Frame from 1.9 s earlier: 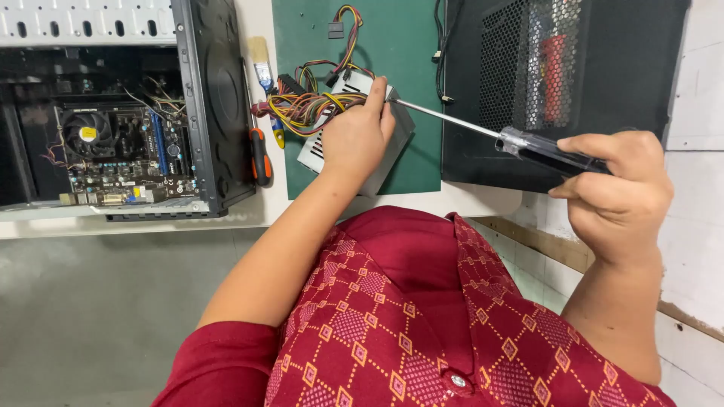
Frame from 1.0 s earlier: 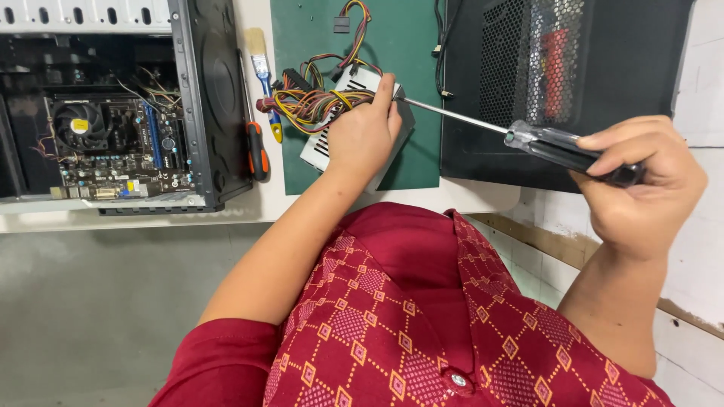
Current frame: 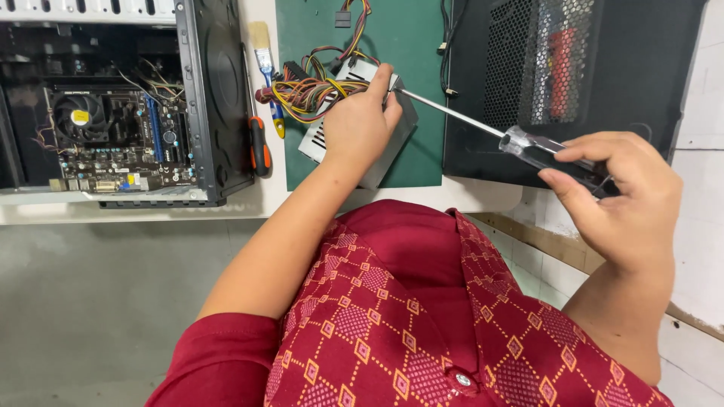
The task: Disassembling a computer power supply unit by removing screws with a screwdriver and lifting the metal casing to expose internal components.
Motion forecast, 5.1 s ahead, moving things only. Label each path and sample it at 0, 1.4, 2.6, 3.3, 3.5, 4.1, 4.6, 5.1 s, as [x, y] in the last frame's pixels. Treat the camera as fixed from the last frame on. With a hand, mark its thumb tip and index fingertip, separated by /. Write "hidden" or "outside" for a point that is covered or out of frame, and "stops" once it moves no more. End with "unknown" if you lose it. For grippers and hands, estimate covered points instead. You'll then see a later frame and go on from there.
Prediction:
screwdriver with black and clear handle: [518, 142] [409, 121] [439, 130] [431, 133] [433, 134] [434, 134] [431, 132] [416, 95]
grey power supply unit with cables: [361, 124] [355, 118] [377, 135] stops
left hand: [390, 98]/[386, 68] [350, 87]/[314, 79] [358, 105]/[343, 78] [357, 102]/[348, 79] [357, 101]/[348, 79] [354, 100]/[347, 79] stops
right hand: [544, 166]/[565, 159] [403, 151]/[404, 138] [448, 155]/[457, 145] [445, 153]/[457, 132] [445, 153]/[459, 133] [447, 153]/[462, 133] [445, 153]/[458, 129] [447, 101]/[468, 82]

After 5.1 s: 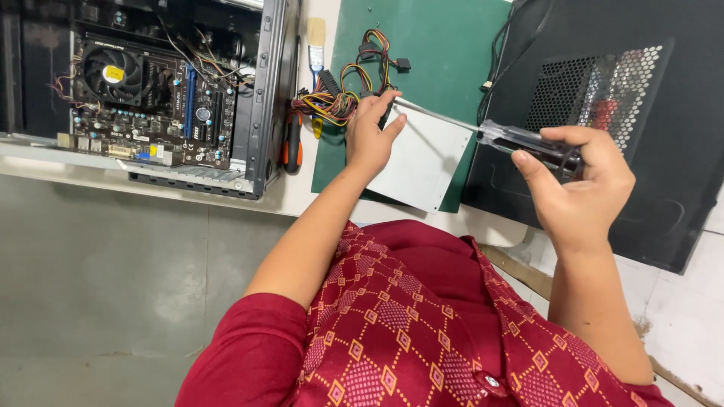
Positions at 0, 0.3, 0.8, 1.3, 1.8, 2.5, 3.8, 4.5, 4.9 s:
screwdriver with black and clear handle: [492, 135] [491, 141] [475, 111] [444, 105] [464, 102] [460, 109] [480, 166] [475, 176] [470, 184]
right hand: [521, 147]/[547, 136] [517, 155]/[540, 145] [519, 125]/[521, 113] [461, 115]/[467, 82] [469, 117]/[516, 60] [494, 110]/[503, 83] [507, 195]/[512, 187] [494, 206]/[497, 195] [480, 214]/[484, 201]

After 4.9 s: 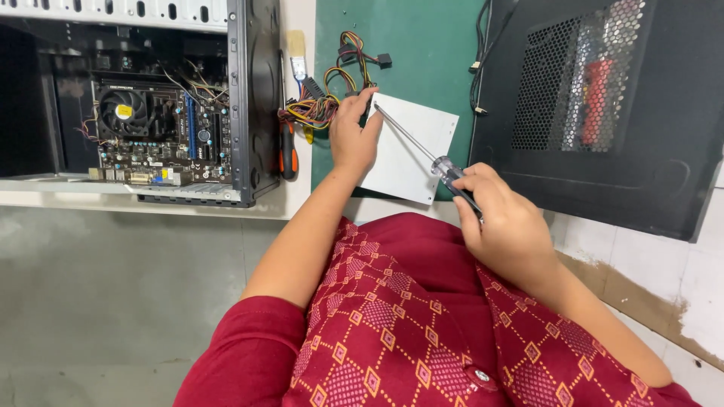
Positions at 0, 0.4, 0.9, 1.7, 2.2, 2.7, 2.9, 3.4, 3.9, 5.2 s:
screwdriver with black and clear handle: [443, 168] [439, 163] [473, 155] [469, 161] [483, 163] [473, 165] [464, 156] [452, 153] [455, 148] [438, 116]
left hand: [379, 114]/[376, 91] [370, 111]/[377, 89] [375, 101]/[376, 91] [375, 101]/[363, 98] [372, 94]/[366, 95] [374, 102]/[366, 101] [374, 109]/[369, 94] [372, 109]/[373, 93] [371, 108]/[375, 91] [375, 121]/[374, 88]
right hand: [457, 198]/[460, 185] [444, 193]/[443, 182] [483, 184]/[483, 179] [483, 191]/[483, 188] [494, 193]/[494, 190] [488, 193]/[499, 189] [485, 177]/[496, 180] [473, 170]/[481, 173] [473, 164]/[499, 163] [458, 131]/[464, 113]

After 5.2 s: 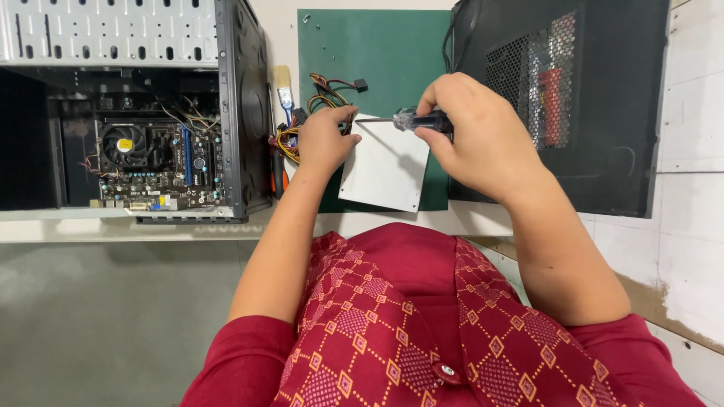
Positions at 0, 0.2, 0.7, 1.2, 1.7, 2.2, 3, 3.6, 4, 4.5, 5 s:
screwdriver with black and clear handle: [406, 120] [404, 119] [400, 119] [406, 110] [410, 112] [403, 114] [449, 139] [464, 151] [453, 155] [451, 150] [426, 123]
left hand: [358, 138]/[355, 108] [358, 136]/[354, 108] [358, 137]/[354, 109] [358, 136]/[354, 109] [357, 136]/[354, 110] [357, 136]/[354, 110] [351, 119]/[345, 119] [354, 120]/[347, 123] [353, 119]/[348, 125] [354, 120]/[349, 125] [352, 128]/[354, 116]
right hand: [425, 132]/[428, 114] [454, 130]/[428, 148] [458, 137]/[426, 142] [433, 114]/[428, 81] [416, 119]/[453, 65] [423, 118]/[432, 94] [463, 151]/[484, 146] [479, 159]/[498, 157] [467, 163]/[484, 159] [463, 159]/[485, 156] [444, 121]/[471, 111]

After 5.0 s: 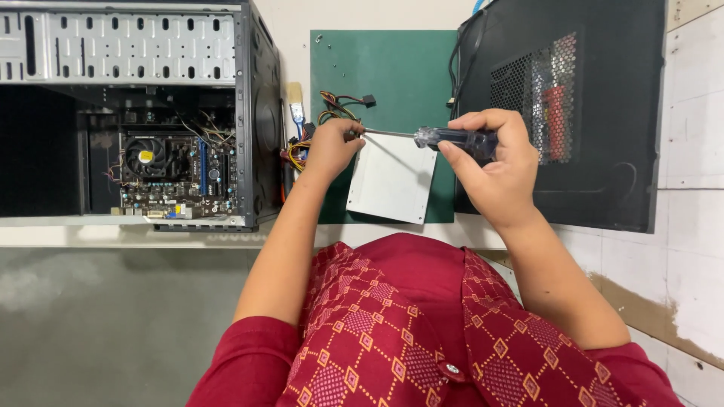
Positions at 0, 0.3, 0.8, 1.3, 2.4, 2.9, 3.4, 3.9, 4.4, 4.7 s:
screwdriver with black and clear handle: [429, 138] [425, 138] [420, 135] [403, 132] [395, 138] [392, 139] [404, 132] [409, 135] stops
right hand: [446, 137]/[472, 127] [443, 137]/[468, 126] [442, 129]/[465, 112] [415, 139]/[433, 116] [436, 154]/[418, 144] [435, 148]/[412, 164] [445, 140]/[431, 137] [453, 140]/[439, 135] stops

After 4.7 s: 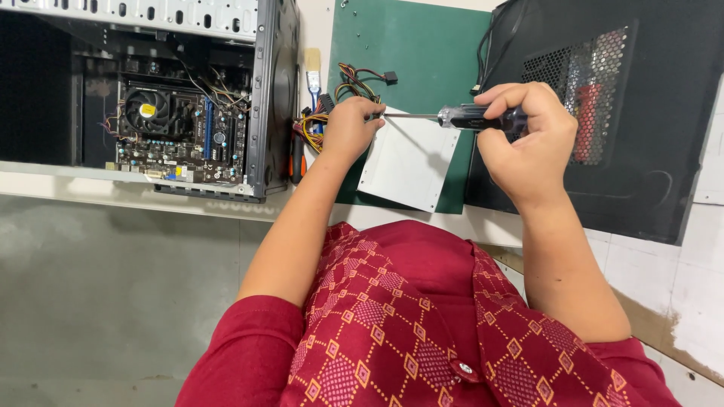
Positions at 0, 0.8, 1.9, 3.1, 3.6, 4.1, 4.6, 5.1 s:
screwdriver with black and clear handle: [451, 116] [455, 115] [430, 114] [435, 117] [484, 109] [498, 112] [530, 163] [539, 164]
left hand: [380, 120]/[384, 104] [381, 120]/[383, 106] [381, 121]/[384, 103] [377, 109]/[377, 109] [387, 112]/[378, 103] [403, 96]/[413, 90] [349, 49]/[366, 48] [365, 26]/[367, 21]
right hand: [498, 128]/[488, 119] [505, 123]/[497, 116] [436, 125]/[472, 87] [458, 132]/[462, 123] [508, 124]/[530, 116] [526, 127]/[556, 125] [549, 184]/[571, 188] [552, 182]/[576, 188]

